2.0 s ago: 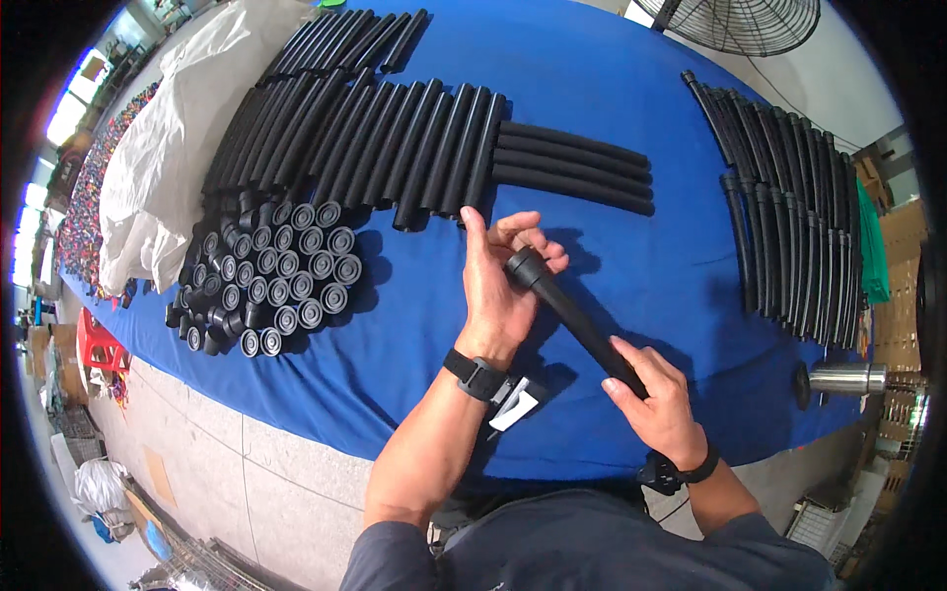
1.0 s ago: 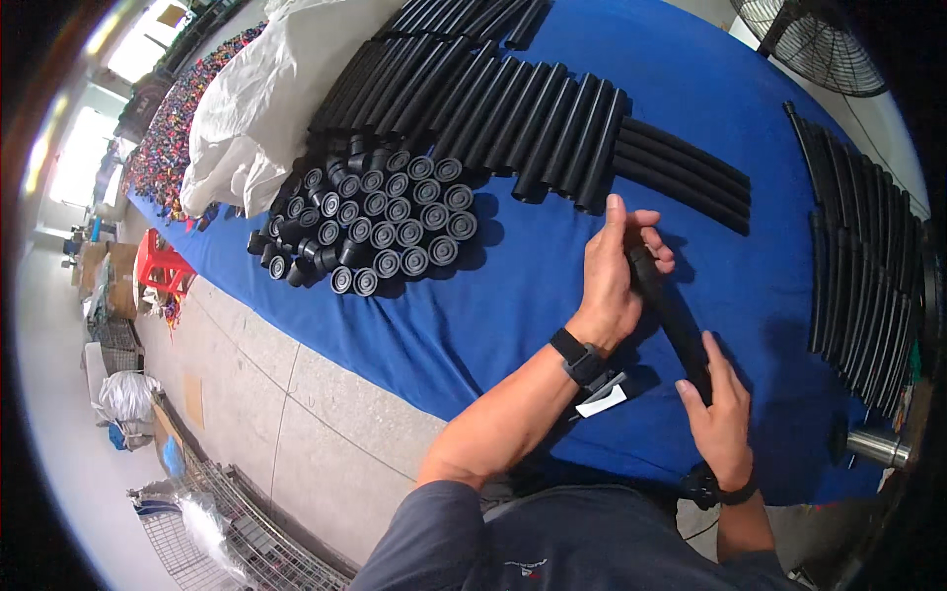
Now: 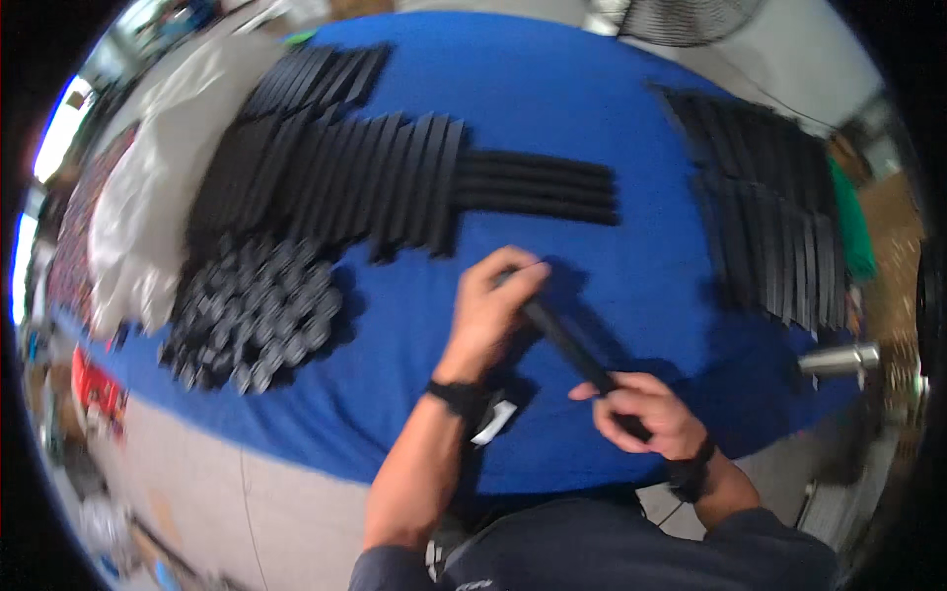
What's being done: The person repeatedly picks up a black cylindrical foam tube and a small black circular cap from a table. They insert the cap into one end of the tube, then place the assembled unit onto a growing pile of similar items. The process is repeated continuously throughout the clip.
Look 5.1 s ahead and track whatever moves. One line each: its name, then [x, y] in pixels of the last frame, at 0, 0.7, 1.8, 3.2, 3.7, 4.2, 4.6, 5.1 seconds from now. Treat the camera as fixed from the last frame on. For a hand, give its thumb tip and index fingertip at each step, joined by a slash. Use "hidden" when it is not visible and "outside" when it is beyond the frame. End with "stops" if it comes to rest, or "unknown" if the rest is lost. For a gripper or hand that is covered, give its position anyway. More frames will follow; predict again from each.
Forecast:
black tube: [577, 356] [563, 354] [572, 365] [581, 357] [575, 340] [601, 346] [594, 346] [646, 250]
black round cap: [507, 281] [497, 284] [498, 285] [510, 278] [513, 274] [524, 272] [519, 277] [589, 168]
left hand: [540, 266]/[540, 273] [523, 266]/[521, 277] [521, 268]/[519, 276] [534, 266]/[531, 274] [543, 258]/[541, 266] [559, 264]/[549, 267] [555, 274]/[542, 277] [501, 262]/[533, 255]
right hand: [609, 394]/[580, 393] [592, 398]/[579, 392] [593, 388]/[571, 395] [602, 385]/[576, 385] [612, 376]/[594, 366] [625, 365]/[603, 364] [623, 368]/[601, 380] [663, 272]/[667, 279]

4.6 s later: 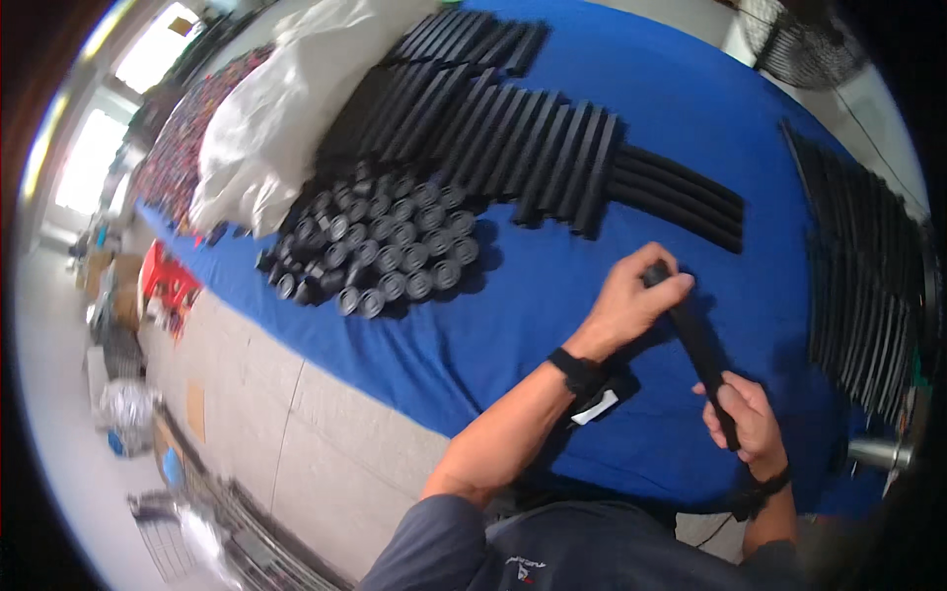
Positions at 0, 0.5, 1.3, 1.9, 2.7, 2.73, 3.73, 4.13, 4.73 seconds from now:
black tube: [703, 359] [764, 284] [828, 188] [835, 190] hidden hidden hidden hidden hidden
black round cap: [656, 275] [732, 192] [814, 139] [820, 142] hidden hidden hidden hidden hidden
black tube: [678, 216] [678, 216] [678, 216] [678, 216] [667, 269] [663, 273] [644, 342] [646, 344] [751, 344]
black round cap: [465, 250] [465, 250] [465, 250] [465, 250] [465, 250] [465, 250] [468, 253] [530, 252] hidden
left hand: [689, 281]/[675, 281] [650, 255]/[669, 259] [684, 295]/[680, 290] [686, 300]/[681, 296] [703, 307]/[687, 321] [706, 308]/[689, 320] [481, 272]/[482, 250] [536, 262]/[526, 226] [702, 308]/[708, 300]
right hand: [720, 388]/[696, 394] [774, 309]/[774, 317] [823, 196]/[832, 199] [829, 194]/[841, 191] [726, 315]/[749, 258] [710, 328]/[735, 264] [675, 367]/[698, 322] [670, 373]/[683, 326] [753, 381]/[760, 360]

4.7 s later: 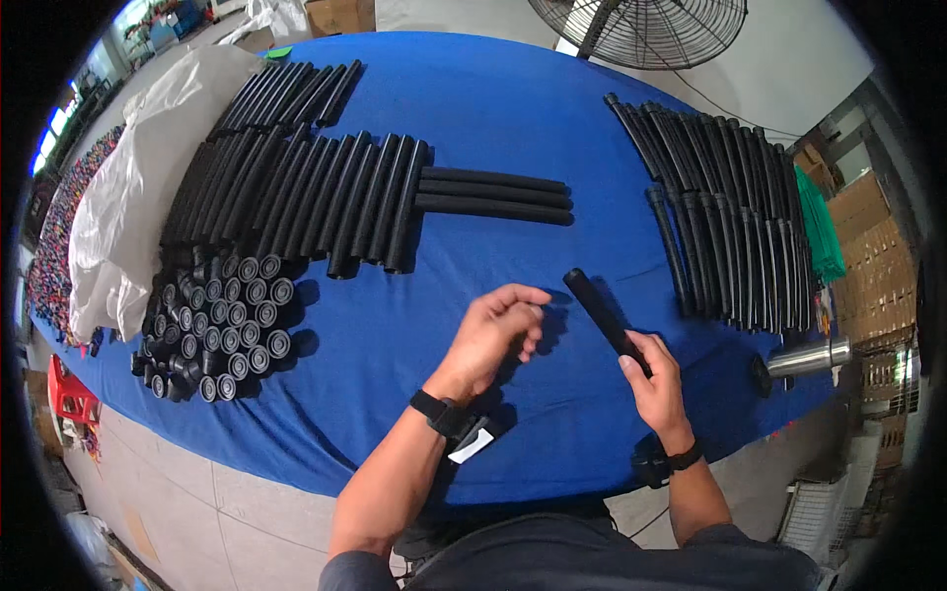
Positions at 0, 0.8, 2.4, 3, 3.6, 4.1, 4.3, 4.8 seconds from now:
black tube: [610, 325] [568, 377] [573, 344] [565, 362] [585, 349] [584, 350] [563, 353] [505, 360]
black round cap: hidden hidden hidden [510, 370] [496, 290] [503, 317] [454, 290] [450, 294]
left hand: [539, 308]/[546, 298] [545, 413]/[585, 365] [557, 377]/[577, 327] [552, 378]/[582, 339] [473, 265]/[499, 261] [471, 263]/[521, 296] [414, 251]/[471, 265] [396, 254]/[462, 281]
right hand: [625, 359]/[626, 336] [592, 405]/[594, 354] [590, 357]/[600, 321] [598, 404]/[595, 344] [605, 359]/[590, 359] [600, 370]/[598, 359] [597, 380]/[577, 368] [543, 391]/[522, 376]

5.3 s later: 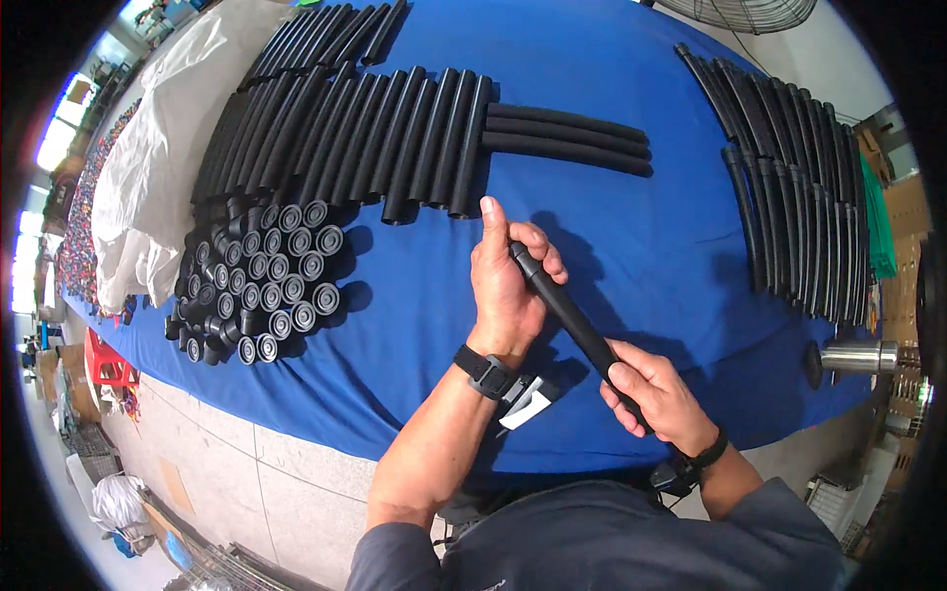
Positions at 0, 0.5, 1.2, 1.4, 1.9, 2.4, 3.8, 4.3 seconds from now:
black tube: [583, 332] [585, 320] [578, 329] [578, 331] [595, 343] [601, 323] [610, 293] [611, 304]
black round cap: [522, 256] [527, 253] [516, 260] [515, 260] [524, 258] [526, 248] [545, 221] [543, 231]
left hand: [474, 201]/[529, 245] [476, 199]/[538, 229] [467, 201]/[520, 231] [467, 205]/[515, 235] [508, 201]/[538, 219] [559, 228]/[554, 235] [578, 200]/[577, 221] [577, 211]/[577, 226]
right hand: [612, 366]/[589, 344] [610, 364]/[607, 318] [601, 384]/[595, 319] [598, 385]/[596, 319] [619, 383]/[586, 366] [622, 382]/[608, 364] [645, 349]/[633, 324] [650, 365]/[628, 347]

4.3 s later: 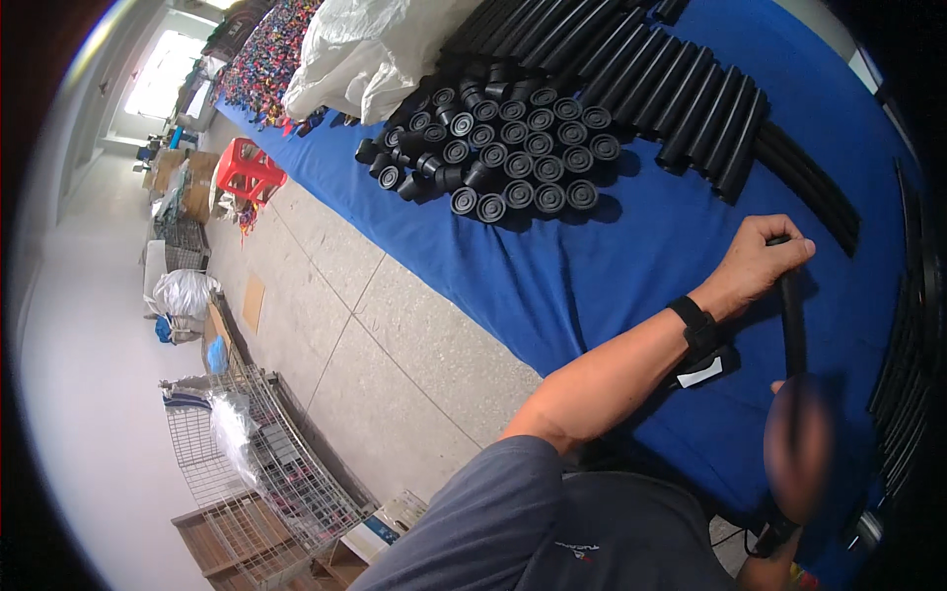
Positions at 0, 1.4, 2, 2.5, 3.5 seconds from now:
black tube: [795, 337] [776, 358] [910, 270] hidden hidden
black round cap: [778, 245] [763, 259] hidden hidden hidden
left hand: [810, 245]/[802, 258] [779, 239]/[772, 253] [782, 225]/[787, 233] [796, 271]/[788, 272] [788, 282]/[785, 278]
right hand: [791, 407]/[781, 382] [772, 406]/[769, 406] [900, 323]/[902, 333] unknown

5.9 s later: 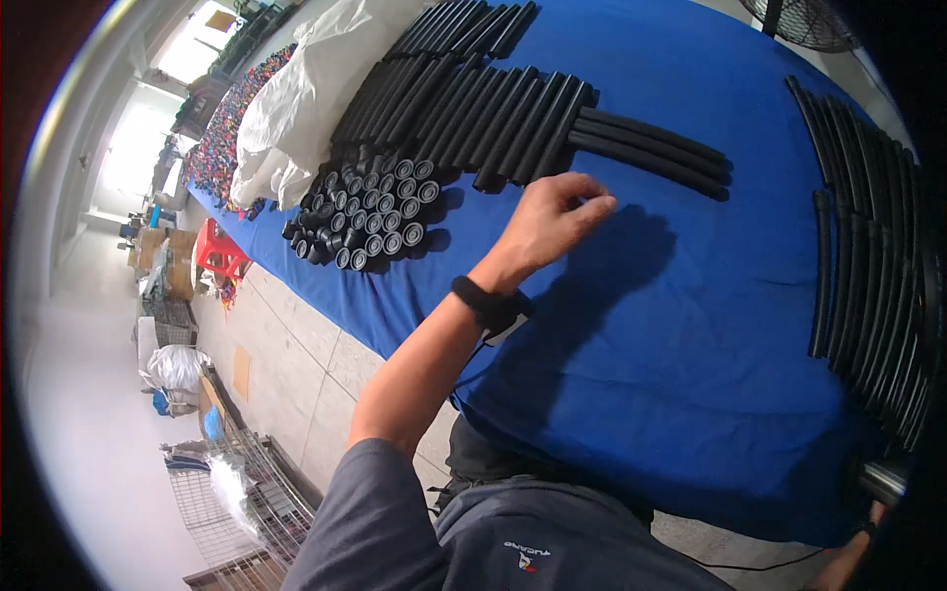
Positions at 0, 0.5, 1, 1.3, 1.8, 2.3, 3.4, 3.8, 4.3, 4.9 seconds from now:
black tube: [650, 163] [656, 174] [635, 264] [642, 271] [638, 264] [671, 307] [699, 308] [682, 302] [653, 293] [662, 292]
black round cap: [413, 233] [413, 233] [413, 233] [412, 231] [414, 226] [593, 274] [620, 315] [607, 303] [590, 287] [611, 286]
left hand: [613, 207]/[611, 199] [636, 201]/[652, 162] [577, 252]/[595, 220] [432, 245]/[445, 220] [425, 246]/[437, 222] [618, 247]/[662, 243] [647, 308]/[679, 273] [624, 306]/[658, 276] [564, 255]/[618, 228] [613, 274]/[657, 268]
right hand: [871, 505]/[866, 511] [811, 547]/[813, 547] [668, 286]/[674, 250] [662, 290]/[667, 260] [658, 292]/[671, 271] [675, 345]/[687, 321] [731, 315]/[714, 301] [674, 344]/[702, 336] [652, 318]/[678, 297] [670, 313]/[693, 285]

